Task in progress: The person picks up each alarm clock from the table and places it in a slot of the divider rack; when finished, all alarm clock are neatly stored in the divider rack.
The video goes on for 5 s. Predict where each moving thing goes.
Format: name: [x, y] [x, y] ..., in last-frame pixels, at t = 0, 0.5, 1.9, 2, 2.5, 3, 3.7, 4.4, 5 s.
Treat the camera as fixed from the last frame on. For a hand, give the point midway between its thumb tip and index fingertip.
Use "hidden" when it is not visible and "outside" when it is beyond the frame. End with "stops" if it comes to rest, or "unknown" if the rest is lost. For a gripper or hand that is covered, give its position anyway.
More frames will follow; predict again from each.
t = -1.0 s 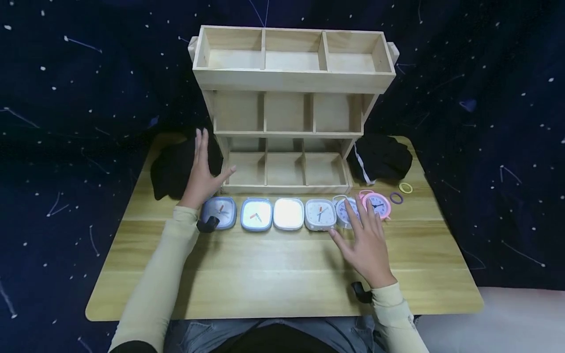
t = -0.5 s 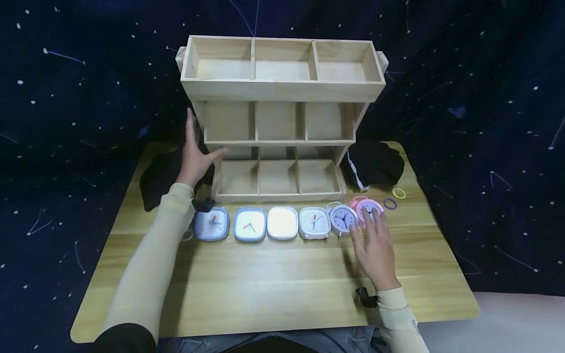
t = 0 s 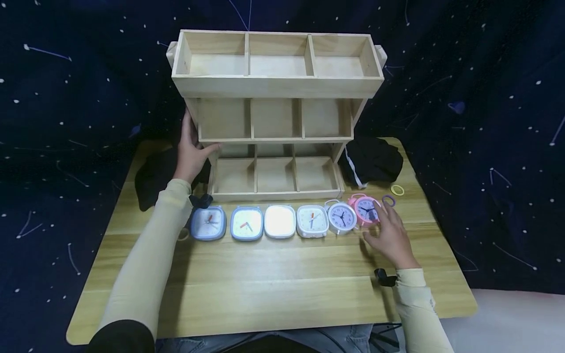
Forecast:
pink round alarm clock: [367, 209] [367, 210] [350, 178] [339, 177] [320, 174] [313, 175] [314, 180] stops
right hand: [374, 218] [370, 215] [353, 183] [344, 180] [324, 176] [318, 179] [322, 182] [336, 213] [338, 218]

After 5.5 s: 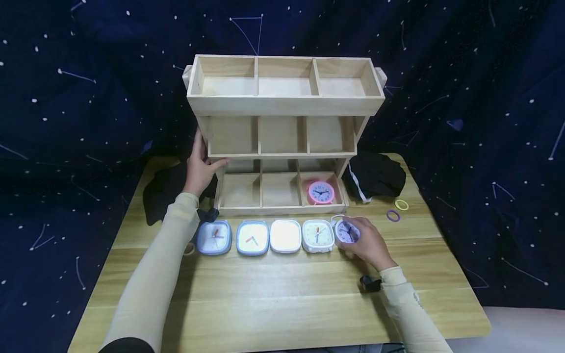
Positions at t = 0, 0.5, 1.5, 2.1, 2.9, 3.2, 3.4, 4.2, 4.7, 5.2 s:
pale lavender round alarm clock: [347, 231] [357, 221] [288, 192] [280, 194] stops
right hand: [346, 231] [357, 221] [291, 194] [281, 197] [283, 200] [287, 200] [294, 203] [316, 234] [315, 240] [316, 246]

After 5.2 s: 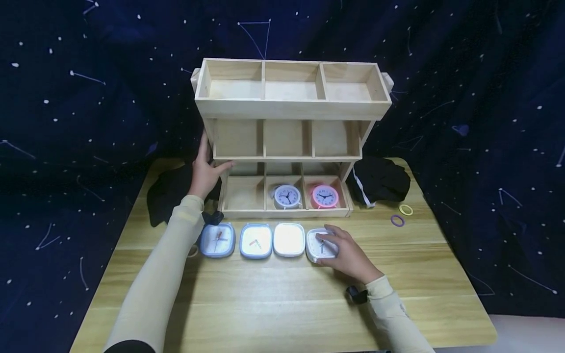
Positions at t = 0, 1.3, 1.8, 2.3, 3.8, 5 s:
white square alarm clock: [322, 245] [331, 219] [282, 194] [247, 196] stops
right hand: [320, 250] [333, 225] [285, 203] [250, 201] [249, 201] [286, 238]

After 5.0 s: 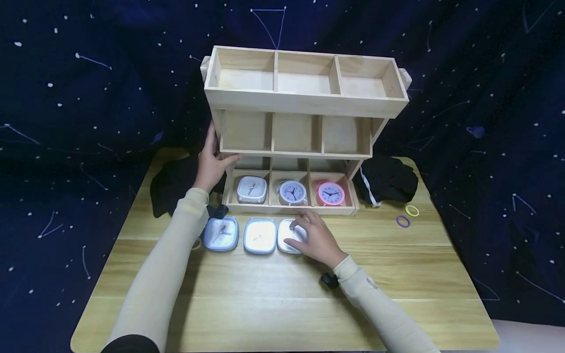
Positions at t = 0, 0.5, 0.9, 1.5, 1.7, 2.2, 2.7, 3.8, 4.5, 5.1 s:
white square alarm clock: [291, 236] [293, 236] [296, 236] [306, 233] [312, 224] [349, 159] [351, 132] [343, 134] stops
right hand: [291, 235] [295, 245] [299, 247] [310, 244] [318, 234] [353, 171] [352, 139] [343, 141] [330, 155] [268, 219]

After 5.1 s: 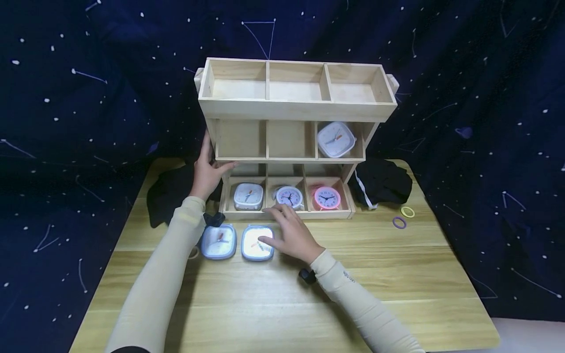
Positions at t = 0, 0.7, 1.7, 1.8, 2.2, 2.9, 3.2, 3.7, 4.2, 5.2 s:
light blue square alarm clock: [257, 243] [257, 243] [265, 219] [269, 204] [288, 149] [287, 137] stops
right hand: [264, 225] [258, 247] [268, 225] [273, 212] [289, 159] [288, 145] [288, 146] [287, 148] [252, 192] [224, 246]

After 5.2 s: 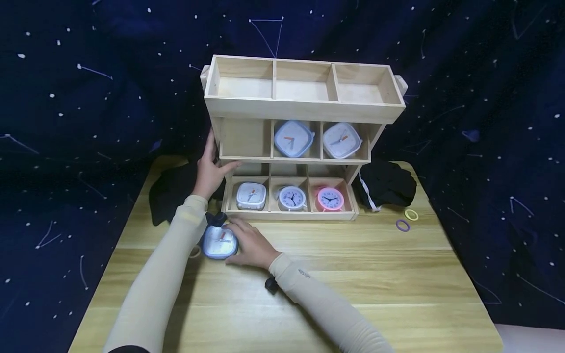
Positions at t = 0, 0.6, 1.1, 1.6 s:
blue square alarm clock: [220, 241] [239, 244] [254, 204] [249, 139]
right hand: [226, 246] [242, 247] [261, 213] [252, 149]

